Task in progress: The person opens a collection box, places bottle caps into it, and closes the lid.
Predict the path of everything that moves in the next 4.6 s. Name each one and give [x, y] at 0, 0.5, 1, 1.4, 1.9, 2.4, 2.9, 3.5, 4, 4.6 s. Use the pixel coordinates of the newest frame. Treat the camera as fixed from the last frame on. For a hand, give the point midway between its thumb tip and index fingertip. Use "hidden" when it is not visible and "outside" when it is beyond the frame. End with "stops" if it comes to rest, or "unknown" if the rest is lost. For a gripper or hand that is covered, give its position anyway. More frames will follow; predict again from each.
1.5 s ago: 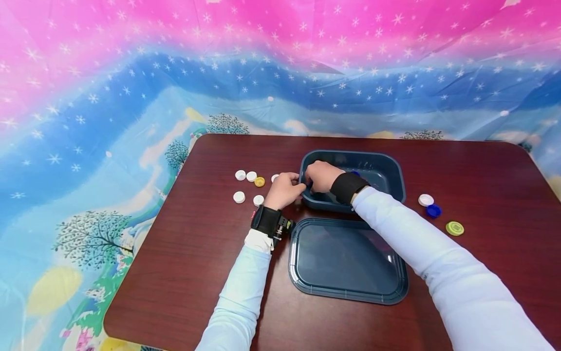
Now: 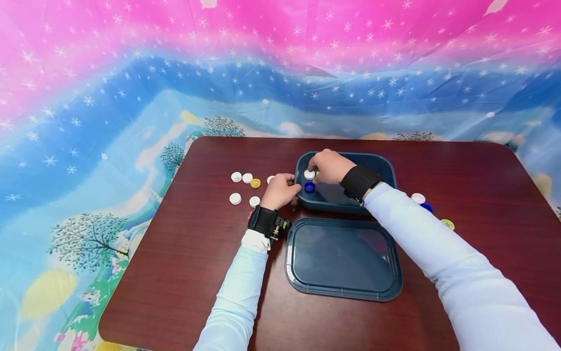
white bottle cap: [418, 198] [418, 198] [418, 198] [418, 198] [417, 198] [417, 198] [419, 189] [398, 165] [353, 164] [324, 184]
right hand: [312, 178] [355, 158] [406, 167] [419, 187] [414, 197] [414, 197] [416, 188] [395, 163] [349, 164] [322, 185]

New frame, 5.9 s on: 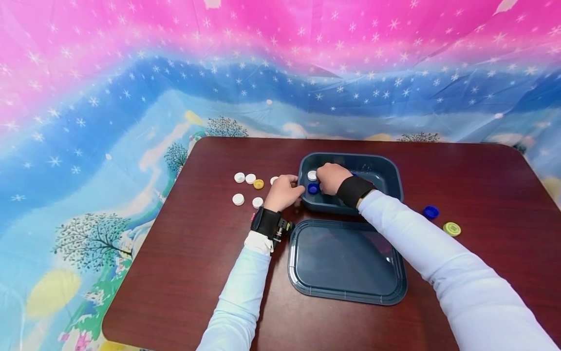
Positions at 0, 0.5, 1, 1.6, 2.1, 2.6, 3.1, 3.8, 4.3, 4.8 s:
blue bottle cap: [430, 212] [430, 212] [430, 212] [430, 212] [430, 212] [431, 210] [431, 211] [431, 210] [428, 186] [388, 166]
right hand: [320, 186] [325, 180] [355, 171] [408, 172] [426, 194] [427, 210] [427, 212] [427, 211] [421, 189] [381, 170]

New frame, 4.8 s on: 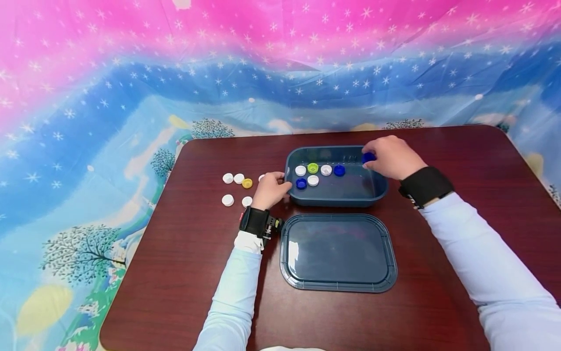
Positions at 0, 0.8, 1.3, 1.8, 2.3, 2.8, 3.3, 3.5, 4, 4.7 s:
blue bottle cap: [369, 157] [324, 179] stops
right hand: [364, 161] [325, 184] [323, 184] [322, 183] [321, 182] [331, 175] [368, 162] [388, 166] [427, 185] [436, 209]

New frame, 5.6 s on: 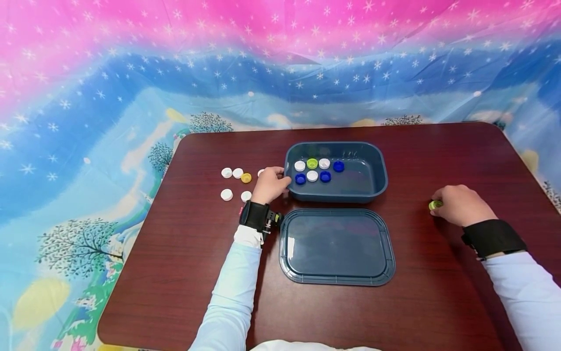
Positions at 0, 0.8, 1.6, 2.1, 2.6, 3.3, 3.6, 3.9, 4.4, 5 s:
lime green bottle cap: [436, 205] [416, 164] [349, 154] hidden hidden hidden hidden [335, 174] stops
right hand: [434, 209] [414, 169] [354, 158] [338, 178] [331, 177] [329, 174] [330, 174] [335, 172] [356, 145] [385, 160]

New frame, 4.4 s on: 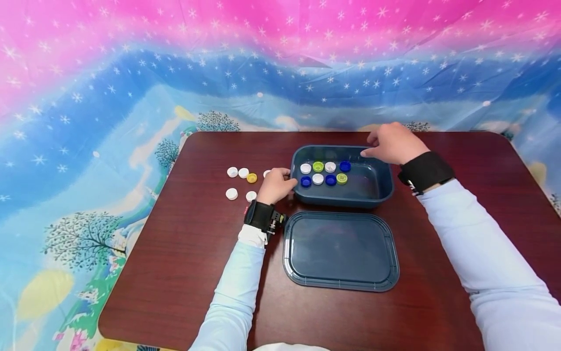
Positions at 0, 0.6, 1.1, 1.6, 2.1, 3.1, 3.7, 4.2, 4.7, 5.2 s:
white bottle cap: [232, 172] [232, 172] [232, 172] [232, 172] [232, 172] [235, 172] [235, 171] [238, 159] [297, 141] [361, 155]
left hand: [296, 178] [297, 178] [296, 177] [296, 176] [269, 159] [238, 171] [235, 170] [239, 159] [301, 140] [360, 155]
right hand: [365, 149] [394, 165] [388, 170] stops

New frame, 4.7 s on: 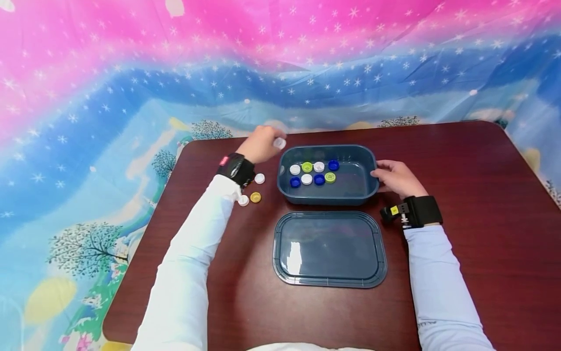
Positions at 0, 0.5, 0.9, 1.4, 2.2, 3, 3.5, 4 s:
white bottle cap: [280, 143] [343, 153] [356, 166] hidden hidden [355, 171] stops
left hand: [284, 143] [343, 153] [355, 164] [361, 169] [363, 170] [321, 138] [267, 156] [264, 175]

